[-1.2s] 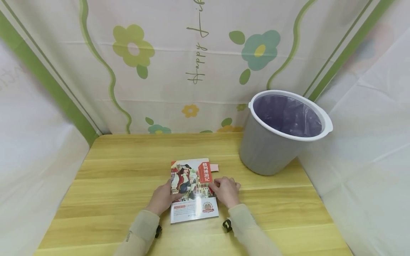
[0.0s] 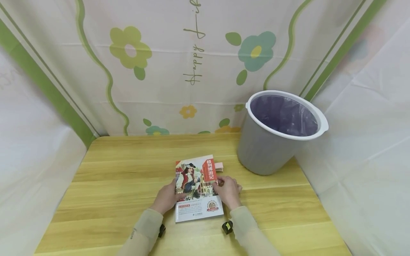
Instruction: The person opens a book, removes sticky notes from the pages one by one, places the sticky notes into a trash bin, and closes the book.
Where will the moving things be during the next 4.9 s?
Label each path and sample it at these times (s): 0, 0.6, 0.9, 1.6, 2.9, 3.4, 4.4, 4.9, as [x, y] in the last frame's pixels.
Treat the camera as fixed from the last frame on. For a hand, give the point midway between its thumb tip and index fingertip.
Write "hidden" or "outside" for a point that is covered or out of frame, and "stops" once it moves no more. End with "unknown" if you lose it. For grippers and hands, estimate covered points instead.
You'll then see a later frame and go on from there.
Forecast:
left hand: [182, 187] [180, 186] [180, 186] [180, 185] [182, 176] [184, 165] [186, 174] [184, 175]
right hand: [213, 182] [213, 179] [214, 180] [213, 180] [207, 171] [190, 178] [193, 178] [194, 176]

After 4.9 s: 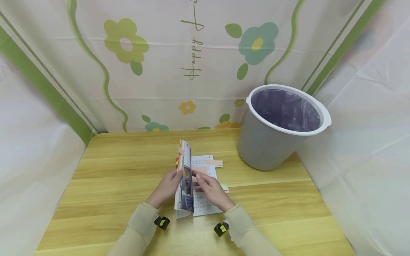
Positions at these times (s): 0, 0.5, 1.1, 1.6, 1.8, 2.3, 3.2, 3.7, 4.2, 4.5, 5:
illustrated paperback book: [192, 185] [190, 184] [183, 184] [180, 185] stops
left hand: [184, 172] [176, 172] [159, 171] [144, 176] [142, 178] [140, 180] [140, 182] [140, 182] [151, 168] [173, 168] [175, 176]
right hand: [194, 174] [204, 174] [213, 181] [214, 183] [215, 183] [215, 184] [199, 186] [173, 205] [171, 208] stops

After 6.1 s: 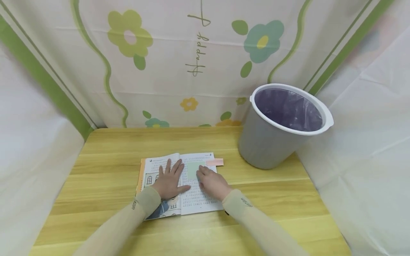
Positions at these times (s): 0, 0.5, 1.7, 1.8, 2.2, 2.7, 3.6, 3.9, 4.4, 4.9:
right hand: [198, 179] [194, 178] [192, 178] [192, 178] [191, 176] [192, 175] stops

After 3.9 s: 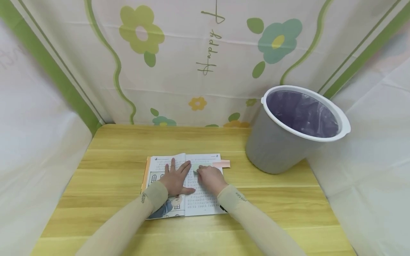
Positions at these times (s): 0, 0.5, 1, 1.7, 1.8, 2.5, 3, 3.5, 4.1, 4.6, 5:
green square sticky note: [199, 169] [199, 169] [198, 169] [199, 167] [199, 166] [201, 163] [202, 162] [203, 160] [204, 159] stops
right hand: [198, 175] [198, 175] [200, 174] [201, 169] [201, 169] [203, 165] [204, 165] [205, 164] [206, 162] [207, 160] [209, 158]

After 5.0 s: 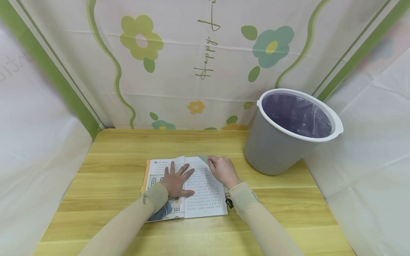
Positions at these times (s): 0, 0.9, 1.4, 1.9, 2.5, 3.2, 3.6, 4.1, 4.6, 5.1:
green square sticky note: [205, 159] [221, 150] [238, 135] [272, 118] [312, 102] [299, 108] [287, 116] [286, 123] [287, 126] hidden
right hand: [207, 160] [220, 151] [245, 137] [281, 121] [327, 105] [310, 110] [296, 117] [293, 124] [288, 127] [287, 132]

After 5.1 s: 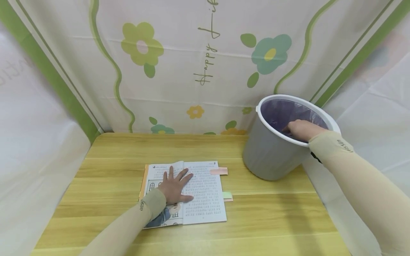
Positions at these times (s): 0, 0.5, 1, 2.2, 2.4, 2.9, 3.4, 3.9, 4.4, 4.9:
right hand: [285, 137] [295, 127] [306, 118] [248, 165] [235, 175] [224, 185] [219, 188] [217, 184] [216, 181] [214, 178]

